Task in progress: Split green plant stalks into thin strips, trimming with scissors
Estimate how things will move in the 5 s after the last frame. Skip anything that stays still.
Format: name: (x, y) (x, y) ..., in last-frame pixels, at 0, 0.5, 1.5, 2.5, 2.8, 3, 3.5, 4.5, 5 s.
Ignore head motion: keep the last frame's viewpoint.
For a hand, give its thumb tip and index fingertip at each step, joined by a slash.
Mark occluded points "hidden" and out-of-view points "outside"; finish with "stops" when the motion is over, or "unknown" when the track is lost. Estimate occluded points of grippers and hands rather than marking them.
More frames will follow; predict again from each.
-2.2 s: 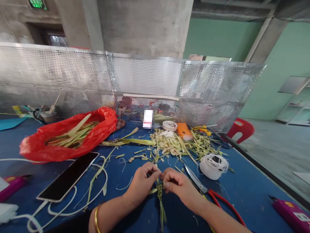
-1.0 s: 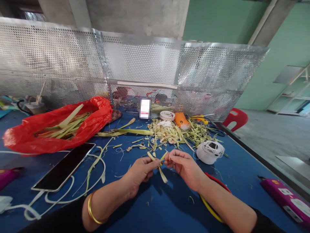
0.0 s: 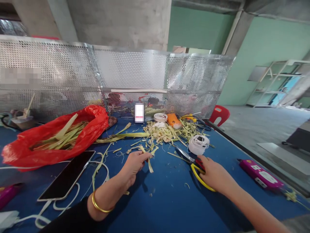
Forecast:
small woven green leaf piece: (148, 157) (141, 151) (144, 152) (145, 153) (145, 153) (146, 151) (154, 151) (164, 162) (164, 163)
scissors with red and yellow handles: (195, 164) (165, 153) (164, 160) (162, 163) (162, 164) (166, 155) (173, 145) (173, 149) (172, 150)
left hand: (152, 154)/(149, 158) (145, 147)/(141, 153) (147, 147)/(147, 151) (148, 151)/(148, 152) (148, 149)/(148, 152) (149, 146)/(149, 149) (154, 151)/(152, 152) (167, 165)/(166, 166) (167, 166)/(165, 167)
right hand: (204, 172)/(197, 159) (164, 163)/(161, 155) (161, 167)/(161, 164) (156, 171)/(157, 173) (156, 170)/(158, 170) (161, 158)/(161, 156) (167, 153)/(168, 146) (165, 159)/(166, 152) (165, 159)/(166, 153)

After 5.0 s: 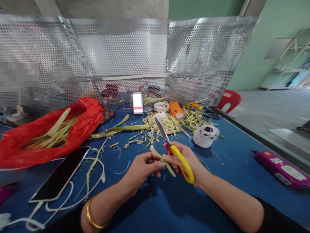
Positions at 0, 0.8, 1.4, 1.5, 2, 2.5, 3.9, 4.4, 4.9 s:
small woven green leaf piece: (163, 160) (140, 145) (133, 142) (133, 142) (135, 142) (135, 142) (140, 142) (149, 150) (150, 155)
scissors with red and yellow handles: (172, 148) (167, 152) (160, 160) (159, 161) (157, 163) (155, 163) (165, 154) (170, 158) (168, 163)
left hand: (166, 163)/(164, 163) (142, 141)/(142, 141) (136, 137)/(133, 138) (138, 139)/(134, 140) (139, 141)/(137, 142) (140, 141)/(137, 143) (143, 140)/(141, 142) (150, 149)/(152, 153) (152, 153)/(155, 157)
right hand: (163, 157)/(166, 148) (166, 159)/(165, 143) (166, 169)/(164, 150) (164, 169)/(163, 151) (163, 168)/(161, 157) (164, 168)/(161, 159) (168, 159)/(166, 146) (174, 168)/(168, 149) (174, 170)/(171, 165)

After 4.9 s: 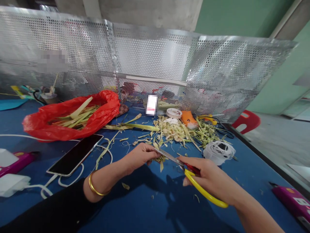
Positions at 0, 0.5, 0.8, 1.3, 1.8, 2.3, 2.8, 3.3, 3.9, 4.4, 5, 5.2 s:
small woven green leaf piece: (160, 157) (161, 159) (161, 158) (160, 148) (163, 149) (162, 154) (160, 156) (163, 157) (162, 153) (164, 154) stops
scissors with red and yellow handles: (186, 168) (186, 169) (186, 167) (182, 159) stops
left hand: (162, 155)/(163, 160) (163, 157)/(165, 160) (163, 156)/(164, 159) (162, 149)/(161, 144) (165, 148)/(163, 144) (167, 151)/(164, 150) (165, 153)/(162, 154) (165, 153)/(165, 152) (157, 141)/(163, 148) (163, 149)/(165, 151) (165, 151)/(163, 153) (164, 152)/(163, 154)
right hand: (182, 178)/(179, 172) (185, 179)/(185, 177) (187, 176)/(180, 169) (185, 165)/(183, 152) (165, 160)/(163, 159) (161, 157)/(166, 166) (160, 161)/(164, 171) (160, 162)/(164, 171) (162, 160)/(166, 169) (161, 160)/(165, 168) (164, 160)/(167, 166) (162, 161)/(165, 169)

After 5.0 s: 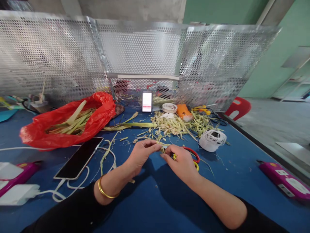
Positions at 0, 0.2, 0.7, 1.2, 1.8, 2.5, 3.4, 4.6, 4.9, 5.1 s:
left hand: (163, 145)/(162, 147) (162, 146)/(161, 148) (165, 150)/(162, 150) (164, 148)/(162, 150) (163, 149)/(160, 150) (159, 142)/(158, 145) (161, 144)/(158, 146) (166, 150)/(161, 153) (166, 151)/(162, 154) (167, 152)/(161, 156)
right hand: (163, 154)/(167, 158) (162, 155)/(165, 162) (161, 157)/(165, 164) (161, 156)/(166, 164) (160, 157)/(162, 165) (159, 157)/(160, 163) (162, 152)/(162, 158) stops

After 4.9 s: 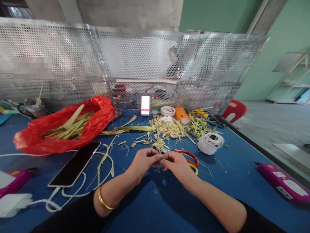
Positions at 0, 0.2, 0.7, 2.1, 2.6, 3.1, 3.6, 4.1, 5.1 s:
right hand: (159, 161)/(163, 164) (160, 162)/(161, 163) (162, 159)/(164, 162) (160, 156)/(163, 160) (162, 157)/(163, 159) (164, 156)/(162, 160) (165, 156)/(163, 161) (162, 157)/(161, 159) (165, 156)/(165, 161)

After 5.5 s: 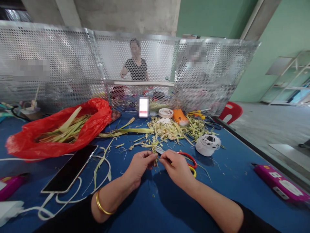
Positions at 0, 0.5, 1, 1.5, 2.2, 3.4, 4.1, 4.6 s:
small woven green leaf piece: (155, 150) (151, 148) (157, 153) (155, 152) (160, 155) (165, 154) (163, 153) (167, 152)
left hand: (160, 154)/(156, 161) (156, 150)/(153, 156) (161, 157)/(158, 162) (160, 155)/(157, 161) (164, 163)/(160, 167) (162, 164)/(162, 169) (163, 160)/(161, 160) (165, 162)/(163, 163)
right hand: (162, 159)/(164, 165) (163, 157)/(165, 163) (158, 163)/(158, 163) (158, 165)/(159, 165) (159, 159)/(162, 162) (163, 153)/(168, 158) (161, 155)/(166, 160) (166, 149)/(171, 155)

